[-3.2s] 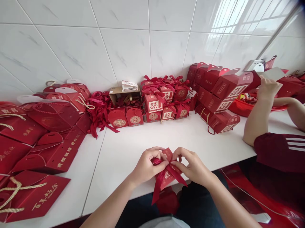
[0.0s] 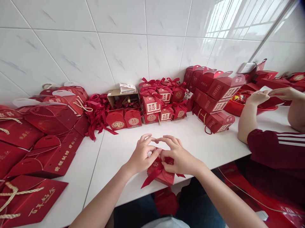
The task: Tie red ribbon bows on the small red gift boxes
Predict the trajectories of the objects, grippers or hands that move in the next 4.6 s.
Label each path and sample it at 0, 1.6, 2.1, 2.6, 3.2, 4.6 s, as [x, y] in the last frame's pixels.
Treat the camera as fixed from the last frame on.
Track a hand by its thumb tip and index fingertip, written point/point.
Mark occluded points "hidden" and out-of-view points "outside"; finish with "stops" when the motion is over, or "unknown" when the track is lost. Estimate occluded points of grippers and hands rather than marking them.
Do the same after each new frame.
small red gift box with ribbon bow: [162, 168] [180, 101] stops
small red gift box with cord handle: [133, 118] [133, 118] [133, 118] [133, 118] [131, 125] [158, 150]
right hand: [165, 162]/[164, 164] [170, 103]/[173, 96] [162, 93]/[160, 90] [150, 103]/[152, 110] [134, 122]/[133, 123] [154, 185]/[152, 186]

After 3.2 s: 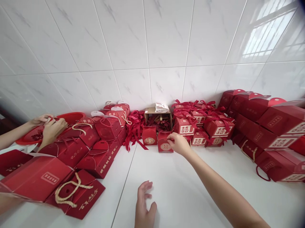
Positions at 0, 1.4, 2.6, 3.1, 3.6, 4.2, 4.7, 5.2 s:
small red gift box with cord handle: [165, 142] [195, 180] [195, 180] [195, 180] [195, 180] [195, 180] [195, 180] [197, 191]
red satin ribbon: hidden [178, 211] outside outside outside outside [238, 206] [227, 204]
left hand: [153, 202]/[150, 184] outside outside unknown
right hand: [169, 140]/[167, 141] outside [233, 210]/[227, 210] [273, 197]/[268, 195] outside [299, 215]/outside [234, 193]/[233, 206] [224, 194]/[227, 209]

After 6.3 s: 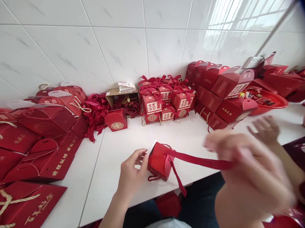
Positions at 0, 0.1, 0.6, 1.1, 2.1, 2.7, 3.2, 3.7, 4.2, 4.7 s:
small red gift box with cord handle: [160, 161] [159, 161] [164, 168] [165, 165] [166, 167] [165, 165] stops
red satin ribbon: [193, 160] [174, 160] [177, 172] [174, 162] [180, 160] [175, 158] [174, 157] [176, 159] [173, 158] [172, 158]
left hand: [148, 156]/[148, 153] [147, 155]/[146, 152] [148, 163]/[145, 157] [138, 159]/[136, 167] [158, 157]/[148, 166] [153, 158]/[140, 168] [153, 159]/[144, 169] [152, 174]/[157, 174] [135, 157]/[136, 151] [128, 158]/[126, 154]
right hand: [225, 150]/[217, 164] [176, 147]/[180, 159] [155, 154]/[160, 162] [170, 147]/[168, 145] [186, 153]/[190, 165] [181, 154]/[185, 160] [184, 154]/[185, 156] [186, 171]/[183, 177] [205, 156]/[202, 154] [204, 157]/[204, 157]

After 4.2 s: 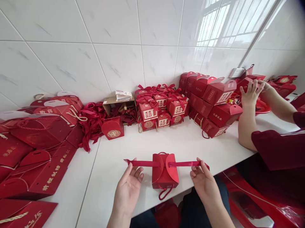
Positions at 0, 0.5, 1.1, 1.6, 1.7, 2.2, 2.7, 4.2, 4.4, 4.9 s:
small red gift box with cord handle: [165, 170] [165, 170] [166, 177] [167, 178] [166, 177] [169, 178] [166, 174] [164, 167] stops
red satin ribbon: [170, 164] [169, 164] [172, 167] [175, 166] [175, 165] [178, 165] [173, 162] [166, 158] [164, 160] [164, 161]
left hand: [133, 165]/[134, 158] [125, 167]/[124, 162] [142, 141]/[139, 138] [153, 130]/[151, 127] [152, 131]/[151, 129] [156, 132]/[157, 132] [158, 126]/[156, 123] [117, 153]/[115, 150] [118, 162]/[119, 162] [153, 156]/[153, 156]
right hand: [201, 160]/[198, 159] [199, 161]/[199, 161] [199, 138]/[196, 135] [190, 132]/[188, 135] [194, 131]/[193, 134] [195, 126]/[192, 131] [187, 117]/[184, 121] [212, 156]/[209, 154] [213, 157]/[213, 152] [175, 162]/[176, 164]

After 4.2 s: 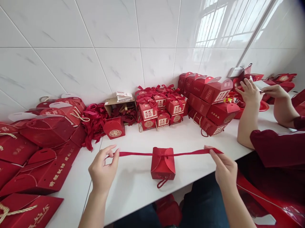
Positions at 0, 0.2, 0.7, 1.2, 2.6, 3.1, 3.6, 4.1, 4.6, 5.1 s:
red satin ribbon: [165, 155] [164, 157] [164, 158] [163, 158] [163, 155] [161, 158] [158, 158] [160, 153] stops
left hand: [119, 150]/[116, 147] [119, 159]/[120, 160] [153, 154]/[153, 153] [157, 157]/[147, 163] [160, 156]/[160, 150] [153, 148]/[150, 162] [149, 160]/[146, 159] [153, 151]/[154, 153] [169, 152]/[171, 153] [166, 153]/[164, 148]
right hand: [209, 152]/[206, 150] [211, 154]/[211, 150] [174, 159]/[174, 161] [173, 156]/[181, 162] [164, 158]/[161, 159] [166, 156]/[164, 160] [166, 156]/[165, 160] [166, 155]/[164, 159] [164, 158]/[162, 160] [164, 153]/[165, 164]

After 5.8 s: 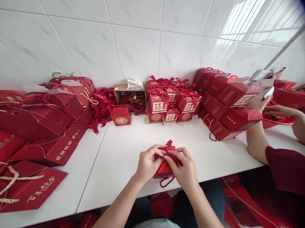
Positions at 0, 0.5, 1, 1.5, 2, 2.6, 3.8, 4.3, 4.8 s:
red satin ribbon: [167, 149] [167, 152] [170, 151] [168, 161] [169, 164] [168, 168] [168, 167] stops
left hand: [163, 155]/[163, 159] [165, 153]/[164, 155] [166, 154]/[167, 155] [163, 158]/[163, 161] [165, 162]/[161, 164] [161, 155]/[156, 157] [158, 162]/[161, 160] [162, 164]/[160, 165] [163, 161]/[155, 163]
right hand: [168, 154]/[167, 153] [168, 156]/[164, 160] [172, 156]/[165, 155] [178, 157]/[177, 159] [172, 164]/[171, 153] [176, 163]/[160, 165] [172, 165]/[162, 173] [172, 166]/[162, 174] [173, 164]/[164, 174]

